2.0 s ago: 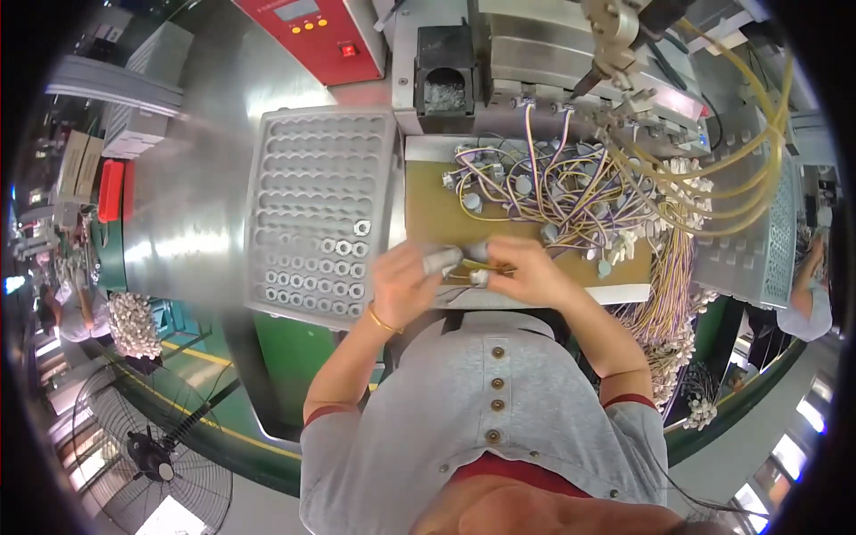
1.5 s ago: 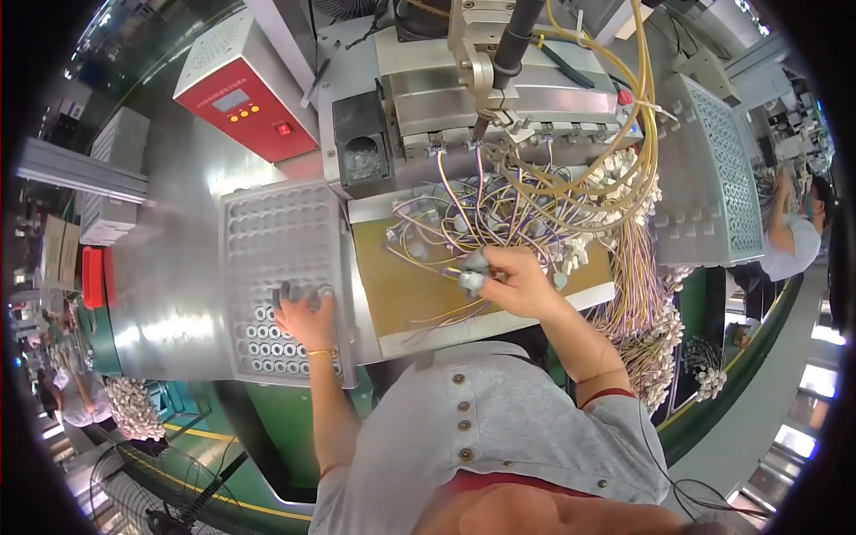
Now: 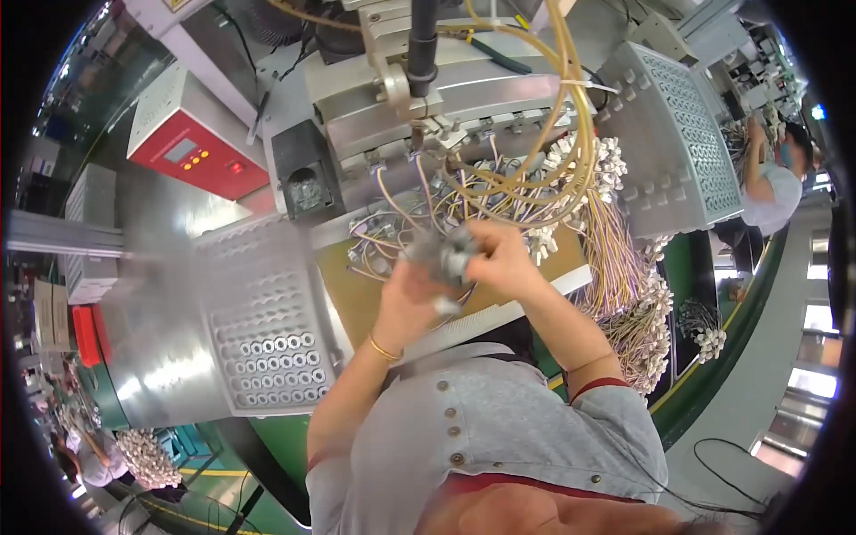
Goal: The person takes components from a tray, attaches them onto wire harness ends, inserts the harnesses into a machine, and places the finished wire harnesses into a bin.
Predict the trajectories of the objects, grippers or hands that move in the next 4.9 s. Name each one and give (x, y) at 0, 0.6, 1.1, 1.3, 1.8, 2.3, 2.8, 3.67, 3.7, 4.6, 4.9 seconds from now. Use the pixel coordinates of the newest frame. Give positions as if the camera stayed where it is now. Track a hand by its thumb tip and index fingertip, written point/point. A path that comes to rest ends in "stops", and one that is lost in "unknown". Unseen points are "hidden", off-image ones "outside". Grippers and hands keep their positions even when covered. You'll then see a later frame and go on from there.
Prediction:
yellow and purple wire harness: (461, 251) (523, 176) hidden hidden hidden hidden hidden hidden hidden hidden hidden
yellow and purple wire harness: hidden (449, 287) (413, 292) (397, 309) (397, 296) (409, 280) (429, 288) (558, 175) (559, 175) (547, 162) hidden
small round metal component: (456, 245) (526, 143) hidden hidden hidden hidden hidden hidden hidden hidden hidden
small round metal component: hidden hidden hidden hidden hidden (373, 292) (403, 287) hidden hidden hidden hidden
left hand: (444, 287)/(436, 251) (418, 304)/(428, 290) (337, 328)/(347, 307) (352, 331)/(356, 310) (249, 351)/(235, 352) (374, 308)/(363, 276) (389, 305)/(380, 278) (445, 314)/(453, 301) (440, 313)/(447, 302) (333, 307)/(332, 290) (334, 303)/(330, 285)
right hand: (462, 252)/(457, 246) (532, 144)/(527, 149) (516, 204)/(512, 197) (406, 308)/(400, 292) (413, 299)/(401, 292) (404, 287)/(417, 284) (412, 296)/(419, 288) (564, 145)/(560, 143) (564, 144)/(559, 145) (562, 127)/(553, 131) (515, 223)/(512, 212)

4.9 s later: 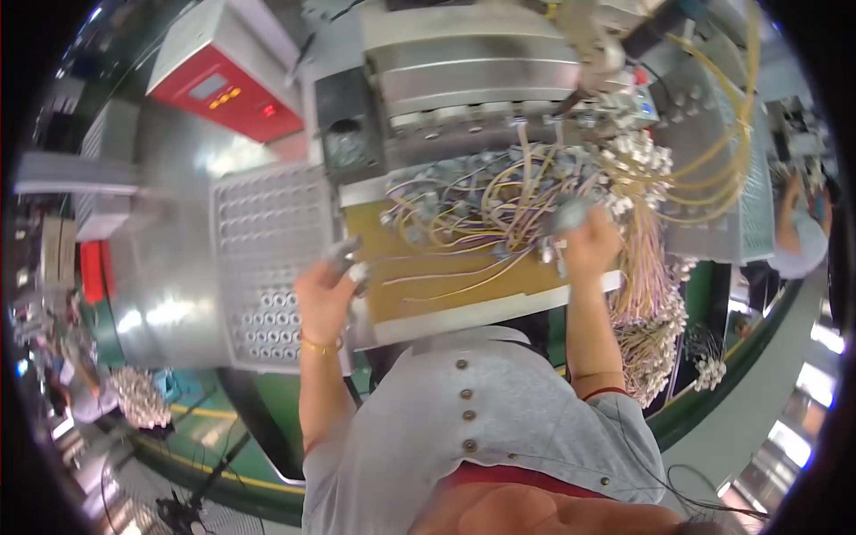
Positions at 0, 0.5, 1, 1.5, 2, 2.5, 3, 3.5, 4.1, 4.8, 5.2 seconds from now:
yellow and purple wire harness: (415, 257) (396, 253) (416, 254) (429, 261) (410, 254) (453, 172) (432, 170) stops
yellow and purple wire harness: (435, 276) (435, 276) (435, 276) (435, 276) (435, 276) (435, 276) (414, 279) (431, 255) (427, 256) (443, 260) (425, 257)
small round metal component: hidden hidden (361, 269) (404, 261) (387, 254) (439, 141) (426, 134) stops
small round metal component: hidden hidden hidden hidden hidden hidden hidden hidden (368, 272) (410, 262) (398, 256)
left hand: (357, 270)/(355, 250) (260, 307)/(246, 304) (361, 273)/(350, 241) (403, 280)/(392, 245) (375, 261)/(381, 235) (360, 276)/(358, 254) (371, 298)/(374, 291) (300, 297)/(281, 288) (369, 282)/(363, 249) (406, 284)/(400, 250) (378, 262)/(384, 244)
right hand: (563, 216)/(561, 204) (414, 253)/(410, 246) (411, 256)/(417, 250) (423, 264)/(439, 256) (401, 264)/(405, 254) (459, 146)/(454, 153) (442, 199)/(454, 184) (432, 270)/(429, 260) (419, 262)/(428, 261) (428, 267)/(441, 261) (407, 272)/(410, 265)

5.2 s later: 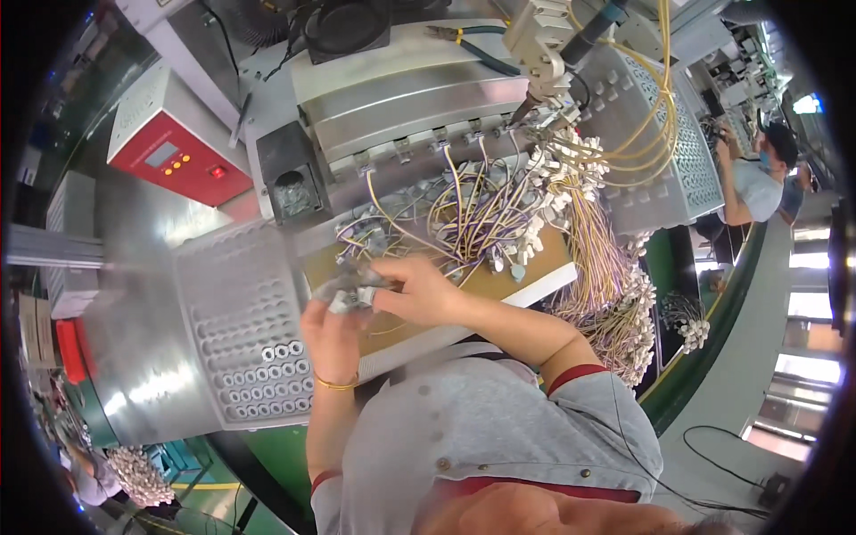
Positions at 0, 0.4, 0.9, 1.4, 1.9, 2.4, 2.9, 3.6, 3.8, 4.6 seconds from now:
yellow and purple wire harness: (384, 284) (429, 217) (419, 188) stops
yellow and purple wire harness: (397, 326) (397, 326) (408, 305) (375, 306) (378, 284) (387, 282) (404, 291) (401, 278) (415, 262) (452, 180)
small round metal component: (358, 285) (416, 194) (411, 157) (406, 156) (406, 156) (406, 156) (406, 156) hidden hidden hidden
small round metal component: hidden hidden hidden hidden hidden (286, 315) (374, 296) (375, 283) (390, 271) (446, 149)
left hand: (342, 296)/(345, 279) (385, 320)/(379, 294) (363, 337)/(364, 329) (339, 327)/(332, 309) (270, 351)/(259, 353) (295, 324)/(281, 303) (373, 315)/(359, 282) (356, 291)/(359, 275) (378, 284)/(384, 259) (378, 290)/(383, 269)
right hand: (370, 301)/(372, 294) (422, 206)/(416, 200) (425, 163)/(417, 165) (402, 310)/(395, 303) (391, 285)/(387, 280) (383, 286)/(392, 284) (388, 300)/(400, 293) (390, 298)/(390, 287) (399, 282)/(399, 271) (453, 151)/(444, 155)

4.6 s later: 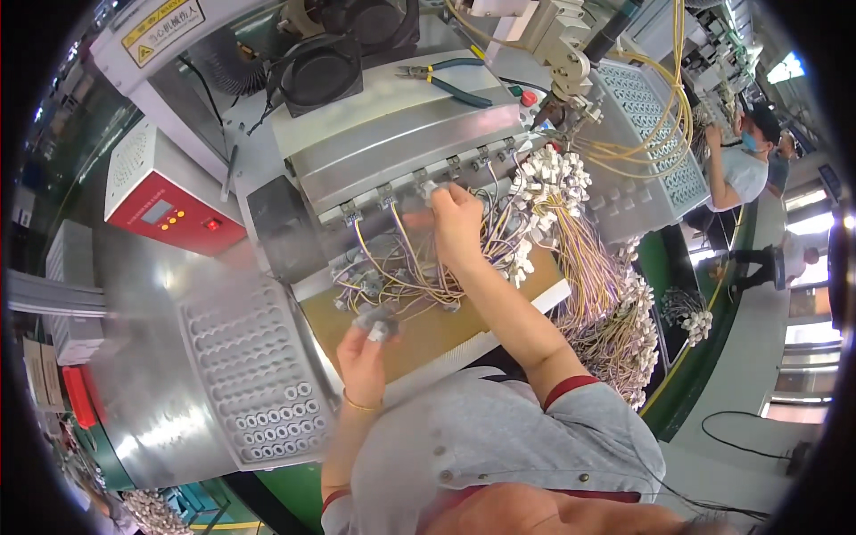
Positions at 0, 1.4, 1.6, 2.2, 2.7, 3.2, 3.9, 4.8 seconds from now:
left hand: (376, 330)/(378, 310) outside outside outside (400, 361)/(402, 359) (363, 347)/(366, 340) unknown
right hand: (434, 190)/(426, 195) (412, 358)/(412, 349) (417, 359)/(420, 350) (399, 361)/(400, 352) (413, 373)/(414, 365) (412, 365)/(413, 356) (415, 358)/(418, 352) (412, 362)/(404, 357)

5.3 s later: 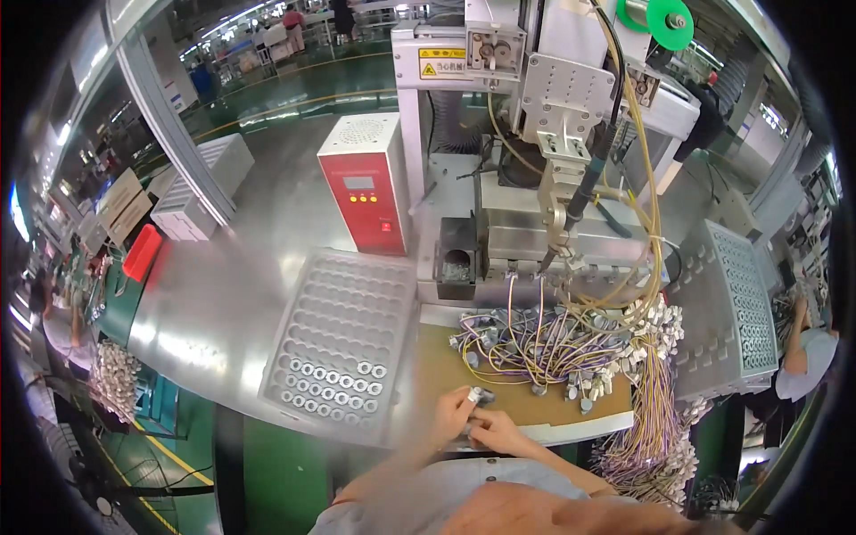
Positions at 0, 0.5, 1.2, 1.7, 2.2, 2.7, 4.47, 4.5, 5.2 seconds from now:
left hand: (474, 395)/(482, 394) (460, 387)/(470, 383) (459, 387)/(469, 382) (461, 387)/(471, 382) (459, 388)/(470, 383) (456, 386)/(467, 382) (458, 383)/(470, 385) stops
right hand: (469, 429)/(462, 423) (461, 415)/(464, 409) (460, 414)/(468, 410) (459, 416)/(464, 407) (460, 413)/(467, 410) (462, 411)/(470, 408) (657, 278)/(664, 269) (654, 277)/(661, 267) (651, 271)/(655, 268)

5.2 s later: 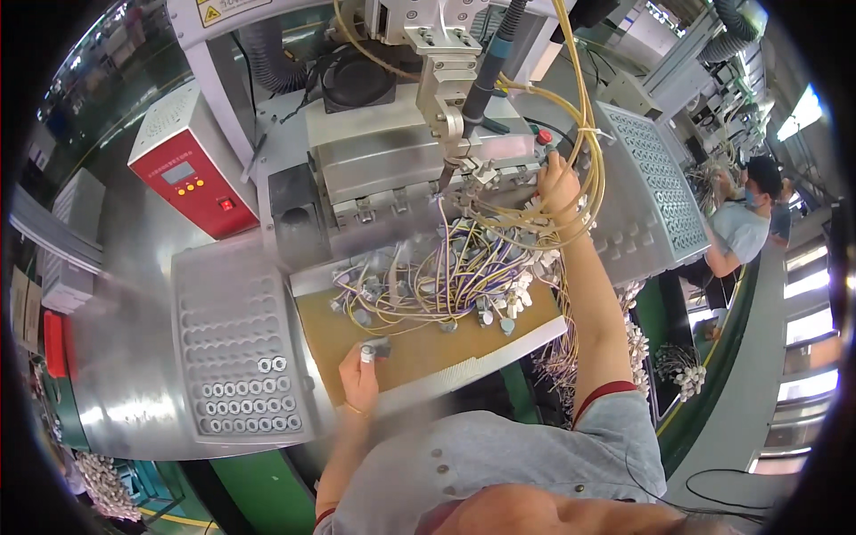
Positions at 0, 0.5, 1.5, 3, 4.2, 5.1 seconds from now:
bundle of wire harnesses with round grey components: (439, 278) (439, 278) (436, 270) (431, 309) outside outside
left hand: (368, 349)/(381, 344) (406, 275)/(407, 263) (475, 361)/(477, 355) (458, 343)/(440, 311) outside outside
right hand: (547, 167)/(551, 163) (542, 169)/(548, 164) (476, 296)/(471, 273) (513, 243)/(512, 232) stops

